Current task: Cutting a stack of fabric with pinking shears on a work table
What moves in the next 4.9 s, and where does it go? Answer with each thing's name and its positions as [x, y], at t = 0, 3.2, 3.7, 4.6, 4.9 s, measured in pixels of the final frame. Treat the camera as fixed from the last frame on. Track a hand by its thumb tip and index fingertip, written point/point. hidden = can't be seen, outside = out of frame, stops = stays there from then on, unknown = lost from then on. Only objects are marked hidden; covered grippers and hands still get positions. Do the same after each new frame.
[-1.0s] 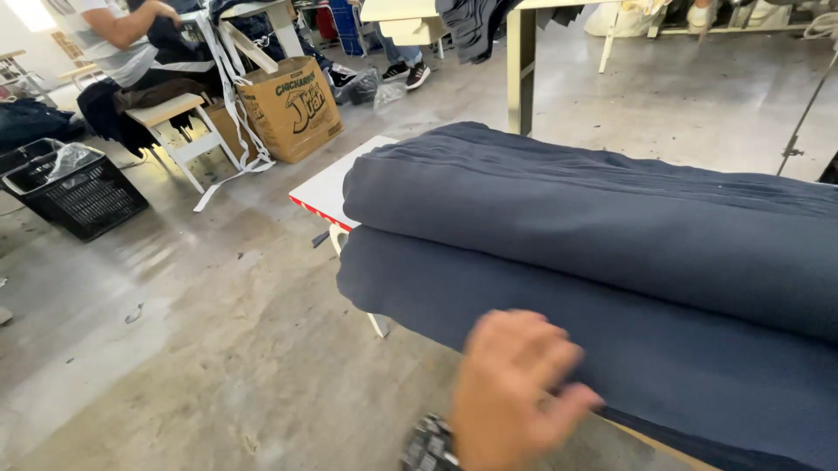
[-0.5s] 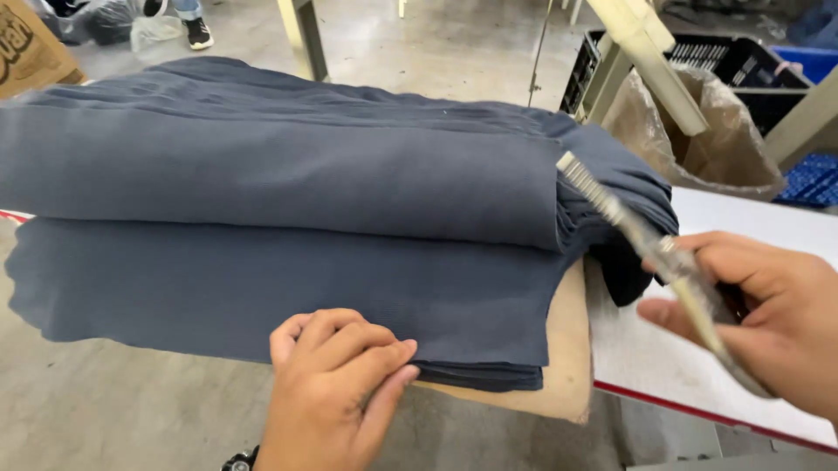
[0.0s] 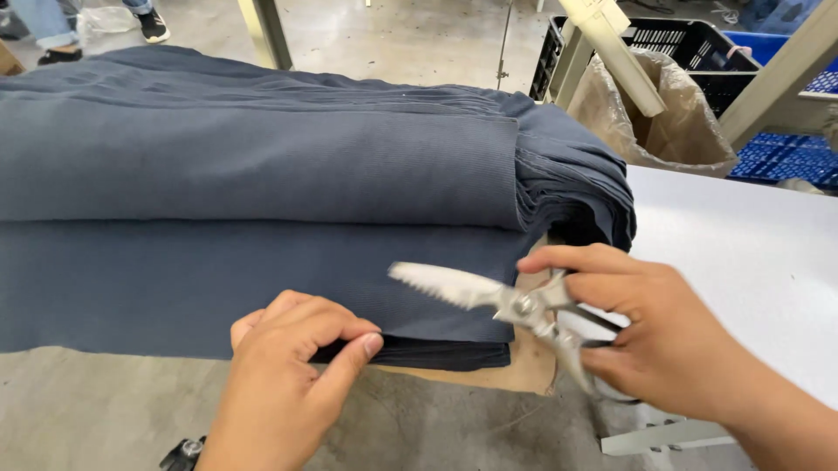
silver serrated shears: [524, 306] hidden [526, 151] [581, 367] [582, 366]
blue-gray ribbed fabric panel: [242, 281] hidden [230, 307] stops
left hand: [373, 339]/[375, 352] outside [419, 356]/[423, 346] [462, 412]/[441, 361] [459, 410]/[443, 363]

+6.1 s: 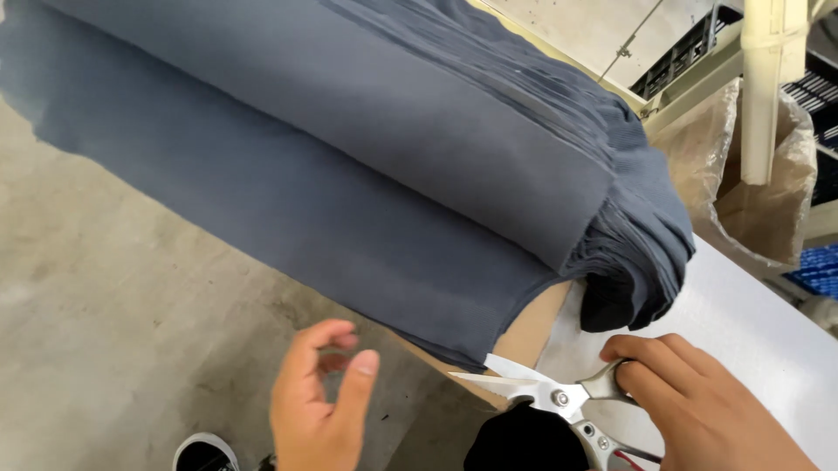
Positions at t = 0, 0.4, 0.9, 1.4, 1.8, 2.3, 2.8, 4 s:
silver serrated shears: [560, 398] [577, 373] [573, 383] [583, 383] [575, 386] [552, 381] [551, 383] [536, 376]
left hand: [364, 355]/[351, 326] [391, 364]/[386, 339] [410, 351]/[419, 345] [480, 341]/[480, 359] [458, 378]/[482, 350] [395, 372]/[397, 375] [395, 378]/[398, 380] [413, 389]/[412, 377]
right hand: [618, 428]/[626, 402] [587, 467]/[637, 372] outside/[605, 377] outside/[607, 371] outside/[617, 377] [569, 469]/[611, 377] [561, 456]/[615, 387] [551, 453]/[604, 382]

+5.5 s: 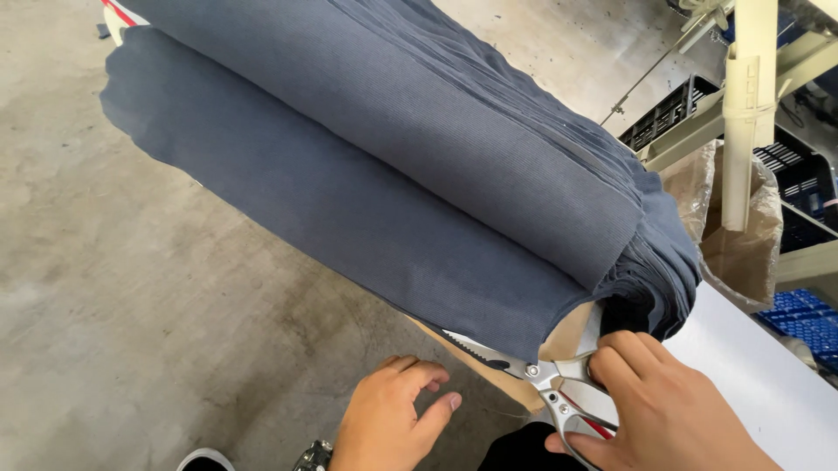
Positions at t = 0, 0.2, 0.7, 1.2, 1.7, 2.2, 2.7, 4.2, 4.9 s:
silver serrated shears: [533, 370] [522, 366] [519, 366] [502, 361] [507, 371] [502, 365] [510, 366] [476, 350] [467, 349]
blue-gray ribbed fabric panel: [340, 209] [340, 209] [340, 209] [340, 209] [340, 209] [332, 196] [329, 196] [297, 200] [318, 199]
left hand: [454, 399]/[447, 383] [457, 402]/[450, 386] [461, 408]/[452, 389] [462, 409]/[450, 387] [416, 430]/[432, 408] [310, 275]/[311, 269] [320, 253]/[333, 245] [172, 186]/[215, 178] [236, 180]/[284, 182]
right hand: [550, 437]/[606, 393] [535, 436]/[590, 383] [540, 436]/[589, 380] [529, 426]/[568, 375] [540, 419]/[578, 392] [555, 367]/[566, 377] [560, 405]/[575, 393] [475, 421]/[538, 367] [462, 420]/[526, 370]

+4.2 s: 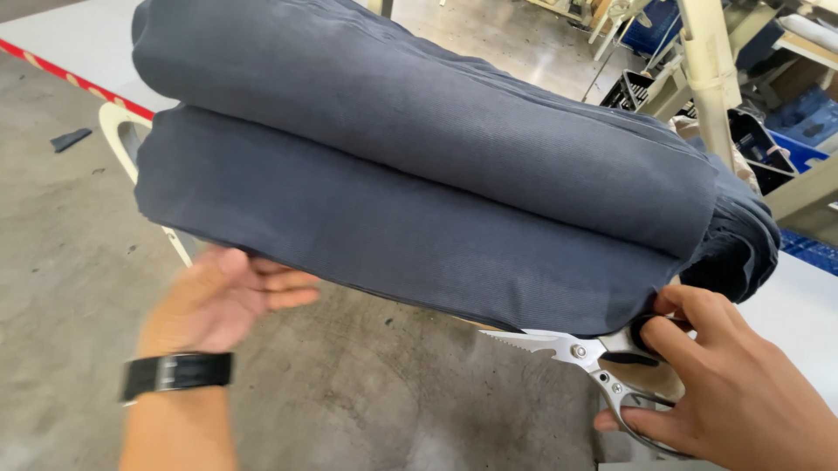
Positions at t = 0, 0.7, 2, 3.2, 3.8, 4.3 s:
silver serrated shears: [579, 351] [572, 352] [555, 352] [539, 356] [551, 344] [543, 342]
left hand: [245, 254]/[280, 239] [296, 237]/[339, 231] [307, 253]/[346, 246] [314, 256]/[349, 245] [317, 257]/[347, 267] [316, 259]/[348, 257]
right hand: [606, 426]/[656, 347] [596, 429]/[646, 353] [574, 415]/[639, 350] [585, 399]/[624, 365] [567, 386]/[634, 345] [552, 388]/[626, 347]

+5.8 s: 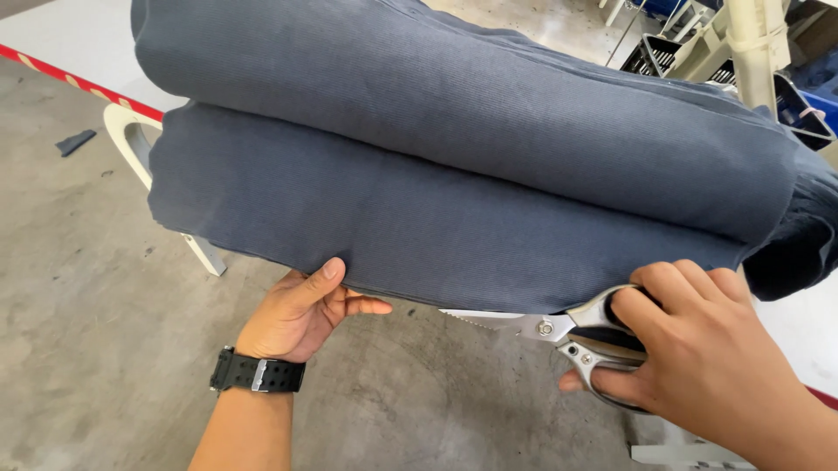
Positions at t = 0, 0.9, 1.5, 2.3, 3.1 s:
silver serrated shears: [545, 328] [517, 319] [518, 320] [495, 313] [479, 311]
right hand: [562, 386]/[633, 328] [538, 380]/[606, 317] [542, 380]/[605, 317] [524, 367]/[588, 314] [506, 370]/[568, 310]

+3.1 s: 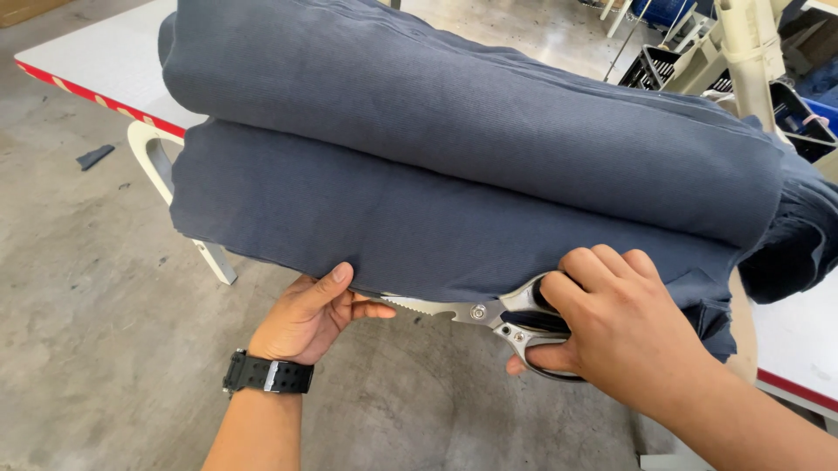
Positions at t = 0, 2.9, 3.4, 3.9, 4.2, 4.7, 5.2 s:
silver serrated shears: [479, 313] hidden [717, 80] [755, 86] [802, 97] [722, 263] [717, 233]
blue-gray ribbed fabric panel: [429, 233] [470, 162] [441, 140] [456, 126] [498, 123] [486, 118] [486, 118]
left hand: [350, 267]/[381, 257] [188, 65]/[198, 51] outside/[147, 12] [483, 257]/[465, 255] [650, 328]/[633, 314] [650, 301]/[635, 312] [656, 320]/[634, 274]

